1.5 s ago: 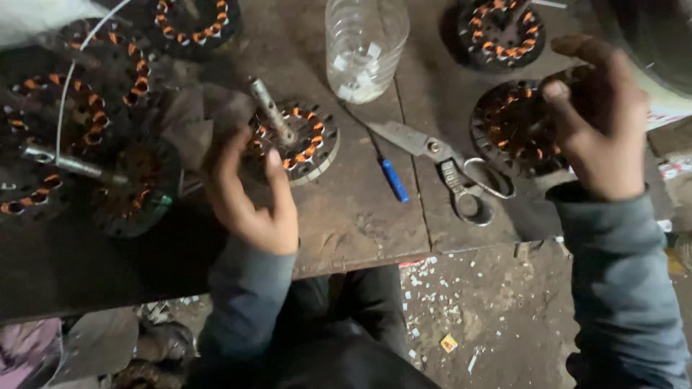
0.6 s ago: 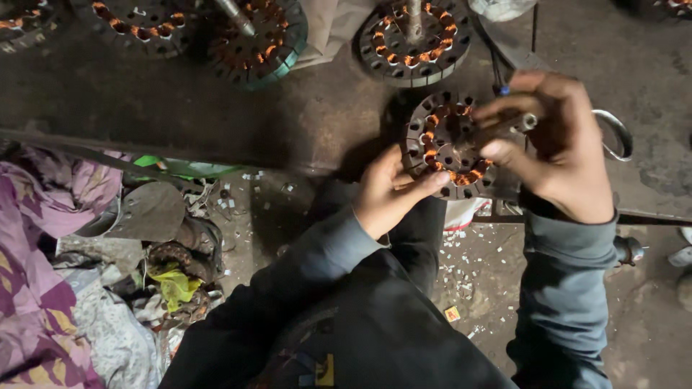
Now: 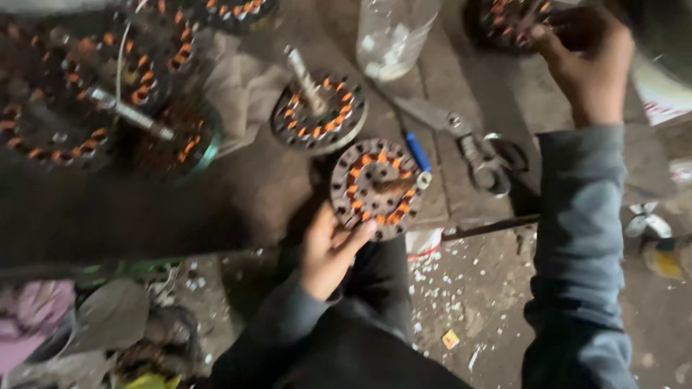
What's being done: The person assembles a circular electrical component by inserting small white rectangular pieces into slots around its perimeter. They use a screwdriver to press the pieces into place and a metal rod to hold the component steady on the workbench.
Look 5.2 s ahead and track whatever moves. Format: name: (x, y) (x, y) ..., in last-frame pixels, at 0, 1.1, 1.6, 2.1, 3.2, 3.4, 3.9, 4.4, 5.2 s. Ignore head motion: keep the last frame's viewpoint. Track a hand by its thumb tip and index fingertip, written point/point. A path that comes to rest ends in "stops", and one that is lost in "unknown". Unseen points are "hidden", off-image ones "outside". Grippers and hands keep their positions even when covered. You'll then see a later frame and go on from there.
green-rimmed stator with copper coils and shaft: (176, 137) (176, 137) (176, 137) (176, 137) (190, 130) (194, 124) (187, 154) (235, 163) (249, 167)
grey stator with copper coils and rusty shaft: (376, 189) (369, 193) (373, 179) (379, 171) (367, 154) (367, 154) (367, 154) (370, 167) (531, 54)
small dark stator with copper coils: (512, 22) (567, 47) hidden hidden hidden hidden hidden hidden hidden
left hand: (370, 226)/(363, 201) (364, 230)/(355, 201) (360, 211)/(338, 174) (357, 192)/(337, 164) (187, 150)/(208, 133) (195, 138)/(203, 126) (219, 192)/(203, 174) (243, 186)/(215, 167) (290, 172)/(248, 166)
right hand: (537, 32)/(550, 22) (618, 32)/outside unknown

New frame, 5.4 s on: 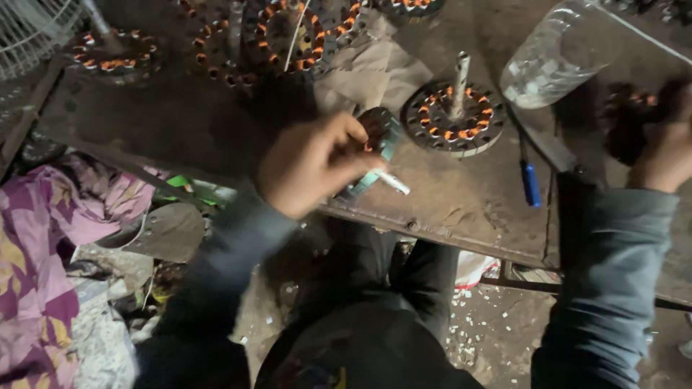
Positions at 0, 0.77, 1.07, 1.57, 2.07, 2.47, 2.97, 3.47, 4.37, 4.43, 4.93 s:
green-rimmed stator with copper coils and shaft: (368, 155) (373, 187) (382, 184) (463, 183) (457, 181) (452, 174) (448, 211) (447, 200) (450, 177) (446, 170) (443, 177)
grey stator with copper coils and rusty shaft: (638, 122) (609, 123) stops
grey stator with copper coils and silver shaft: (454, 117) (455, 128) (464, 108) (426, 63) (413, 57) stops
clear cut plastic bottle: (559, 54) (559, 54) (559, 54) (559, 54) (559, 54) (559, 54) (559, 54) (559, 54) (531, 57) (528, 51) (514, 70)
bunch of small white rectangular pieces: (534, 84) (534, 84) (534, 84) (534, 84) (534, 84) (534, 84) (534, 84) (534, 84) (514, 64) (510, 57) (493, 69)
left hand: (375, 167)/(359, 139) (359, 189)/(399, 172) (382, 204)/(406, 166) (480, 197)/(463, 158) (465, 184)/(459, 143) (451, 169)/(450, 152) (439, 220)/(447, 215) (444, 219)/(440, 192) (448, 200)/(436, 156) (447, 196)/(432, 151) (439, 185)/(418, 147)
right hand: (689, 91)/(667, 93) (456, 91)/(490, 37) (470, 50)/(489, 16) (432, 22)/(437, 12) (493, 186)/(503, 187) (472, 183)/(479, 174) (468, 235)/(471, 227) (495, 216)/(505, 210) (532, 63)/(535, 45) (532, 68)/(535, 51) (533, 54)/(527, 41)

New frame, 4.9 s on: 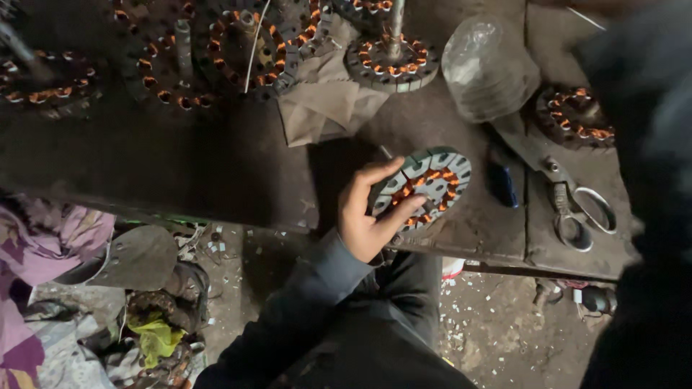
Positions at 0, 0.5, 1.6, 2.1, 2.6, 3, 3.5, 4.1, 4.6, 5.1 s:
green-rimmed stator with copper coils and shaft: (424, 192) (421, 194) (396, 233) (400, 234) (407, 225) (416, 224) (411, 219) (412, 219) (406, 226) (404, 226)
clear cut plastic bottle: (489, 69) (476, 80) (483, 71) (470, 88) (458, 105) stops
bunch of small white rectangular pieces: (467, 67) (471, 104) (384, 141) stops
small white rectangular piece: hidden hidden (333, 170) (333, 170) (326, 168) (370, 189) (447, 225) (415, 235) stops
left hand: (420, 200)/(395, 163) (422, 204)/(397, 170) (401, 251)/(390, 233) (399, 252)/(393, 226) (401, 245)/(397, 217) (411, 244)/(407, 234) (419, 240)/(419, 227) (417, 246)/(413, 232) (410, 249)/(396, 225) (409, 251)/(395, 230)
right hand: (507, 50)/(500, 35) (463, 63)/(466, 31) (505, 71)/(513, 26) (388, 134)/(361, 129) (363, 171)/(342, 165) (408, 148)/(362, 136) (473, 239)/(488, 236) (441, 242)/(440, 239) (441, 234)/(444, 239) (436, 234)/(444, 244)

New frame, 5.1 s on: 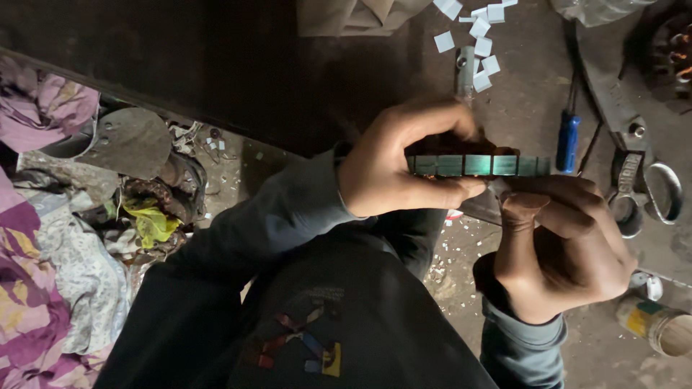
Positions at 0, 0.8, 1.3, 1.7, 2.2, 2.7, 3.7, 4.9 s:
green-rimmed stator with copper coils and shaft: (476, 165) (478, 165) (489, 164) (489, 163) (499, 155) (505, 159) (495, 147) (484, 150)
blue-handled screwdriver: (570, 115) (570, 115) (570, 115) (570, 115) (570, 115) (570, 115) (570, 115) (663, 212)
left hand: (471, 198)/(462, 167) (482, 193)/(469, 159) (486, 193)/(478, 148) (488, 193)/(492, 150) (483, 189)/(489, 129) (492, 179)/(492, 134) (494, 173)/(507, 120) (490, 182)/(489, 136)
right hand: (514, 187)/(518, 202) (535, 203)/(526, 187) (527, 204)/(520, 194) (530, 198)/(522, 187) (536, 196)/(521, 179) (535, 219)/(528, 181) (578, 213)/(582, 198) (685, 238)/(649, 208)

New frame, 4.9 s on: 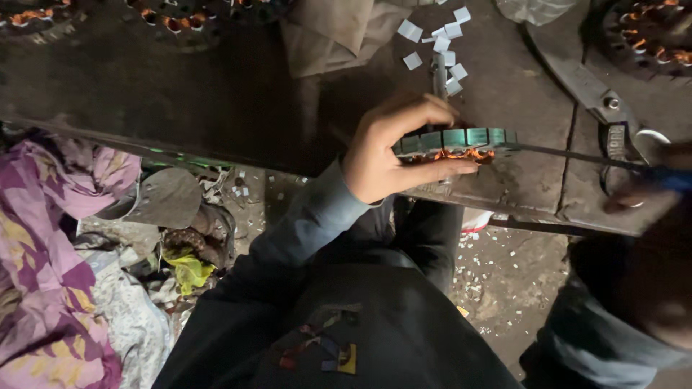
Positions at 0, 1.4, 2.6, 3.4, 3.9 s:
green-rimmed stator with copper coils and shaft: (452, 144) (465, 147) (473, 148) (478, 140) (473, 134)
blue-handled screwdriver: (627, 166) (627, 165) outside (607, 164) (563, 112)
left hand: (466, 172)/(453, 130) (477, 169)/(465, 135) (495, 171)/(494, 107) (471, 155)/(491, 111) (482, 167)/(490, 109)
right hand: (657, 187)/(626, 169) outside/(683, 163) (606, 180)/(614, 166) (643, 201)/(635, 187) (598, 113)/(587, 108)

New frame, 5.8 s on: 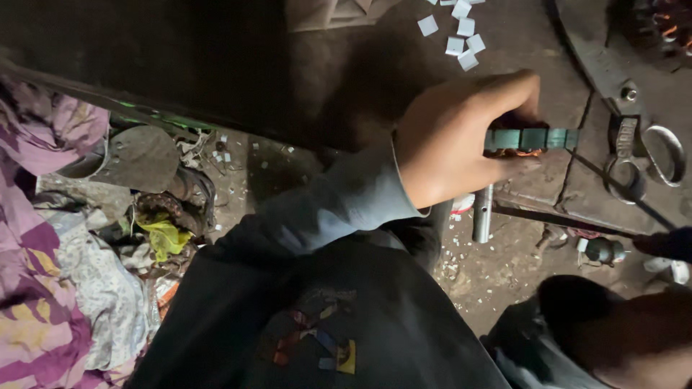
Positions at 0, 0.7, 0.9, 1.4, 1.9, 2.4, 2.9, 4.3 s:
green-rimmed stator with copper coils and shaft: (519, 140) (528, 161) (528, 161) (529, 162) (532, 167) stops
blue-handled screwdriver: (654, 214) (586, 263) (641, 270) (626, 252) (610, 276) (612, 257) (629, 273) (638, 220)
left hand: (540, 160)/(520, 117) (533, 167)/(538, 135) (528, 171)/(529, 137) (527, 165)/(534, 138) (539, 178)/(538, 139) (520, 168)/(541, 139) (521, 179)/(542, 145) (522, 173)/(549, 134)
right hand: outside (618, 238)/(657, 228) (662, 251)/outside (616, 232)/outside (619, 245)/(648, 253) (623, 237)/(669, 255) (640, 255)/(687, 277) (610, 210)/outside

